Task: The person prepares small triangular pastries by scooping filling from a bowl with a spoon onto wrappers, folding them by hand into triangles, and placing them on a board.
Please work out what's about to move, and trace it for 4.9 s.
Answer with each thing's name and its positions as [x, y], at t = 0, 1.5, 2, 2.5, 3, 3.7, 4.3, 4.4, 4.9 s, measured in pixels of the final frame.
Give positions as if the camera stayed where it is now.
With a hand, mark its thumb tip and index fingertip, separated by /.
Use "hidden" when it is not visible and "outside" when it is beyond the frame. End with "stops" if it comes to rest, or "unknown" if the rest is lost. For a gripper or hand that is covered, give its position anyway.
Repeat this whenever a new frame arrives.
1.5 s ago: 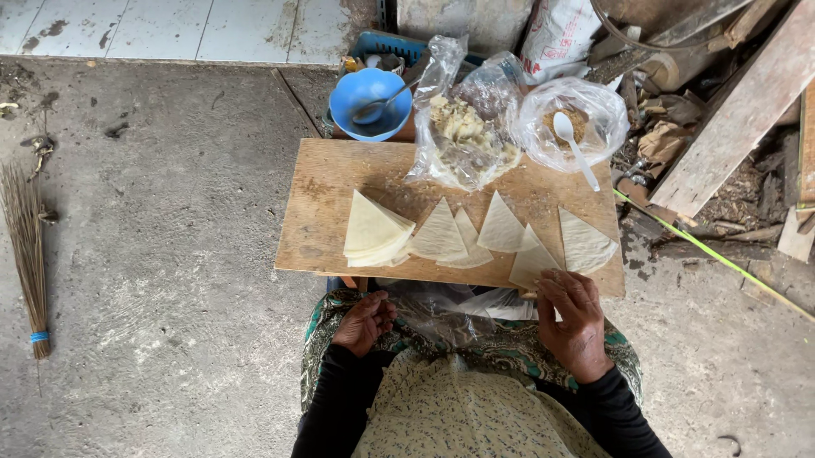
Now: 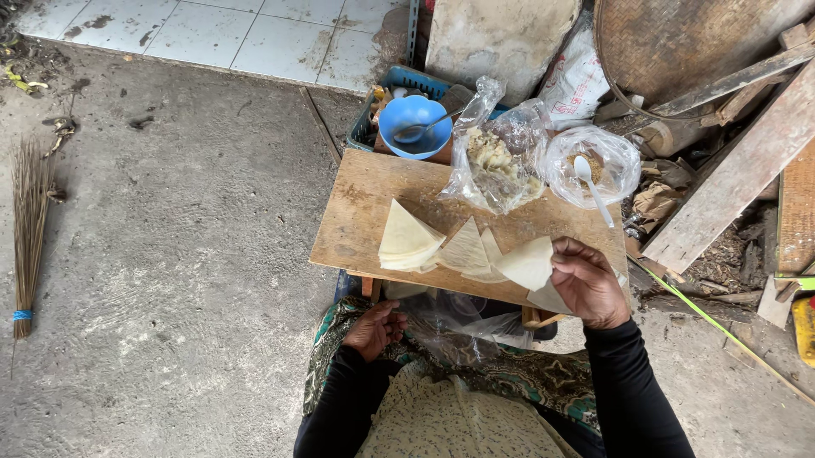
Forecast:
thin triangular pastry wrapper: [526, 263] [490, 336] [486, 313] [526, 241] [514, 249] stops
left hand: [386, 306]/[396, 303] [464, 338]/[464, 332] [463, 309]/[460, 302] [420, 326]/[420, 321] [410, 331]/[409, 333] [398, 317]/[401, 321] stops
right hand: [559, 262]/[552, 249] [510, 343]/[510, 330] [509, 308]/[508, 298] [547, 249]/[544, 246] [556, 262]/[556, 253] [554, 190]/[541, 178] [546, 200]/[538, 181] [545, 205]/[541, 187] [566, 222]/[547, 203]

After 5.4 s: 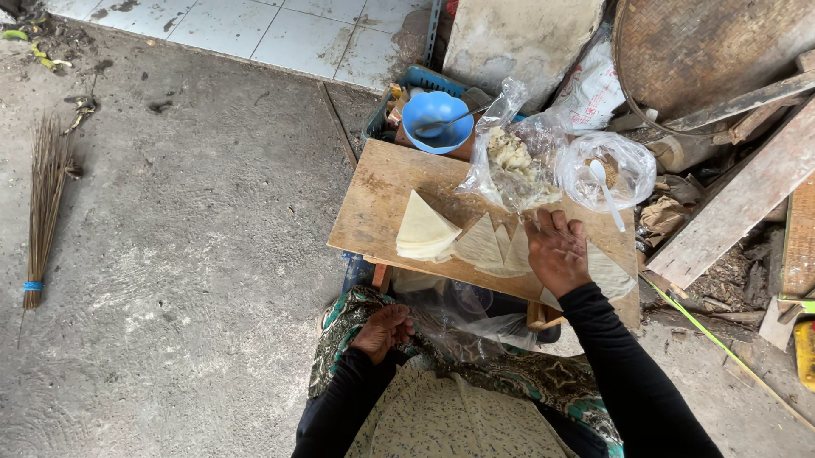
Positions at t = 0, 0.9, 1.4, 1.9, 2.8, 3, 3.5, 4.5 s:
right hand: [539, 243]/[527, 223] [593, 263]/[563, 245] [578, 278]/[560, 249] [606, 257]/[596, 242] [595, 258]/[595, 243] [580, 255]/[588, 247] [566, 209]/[556, 188] [559, 227]/[544, 212]

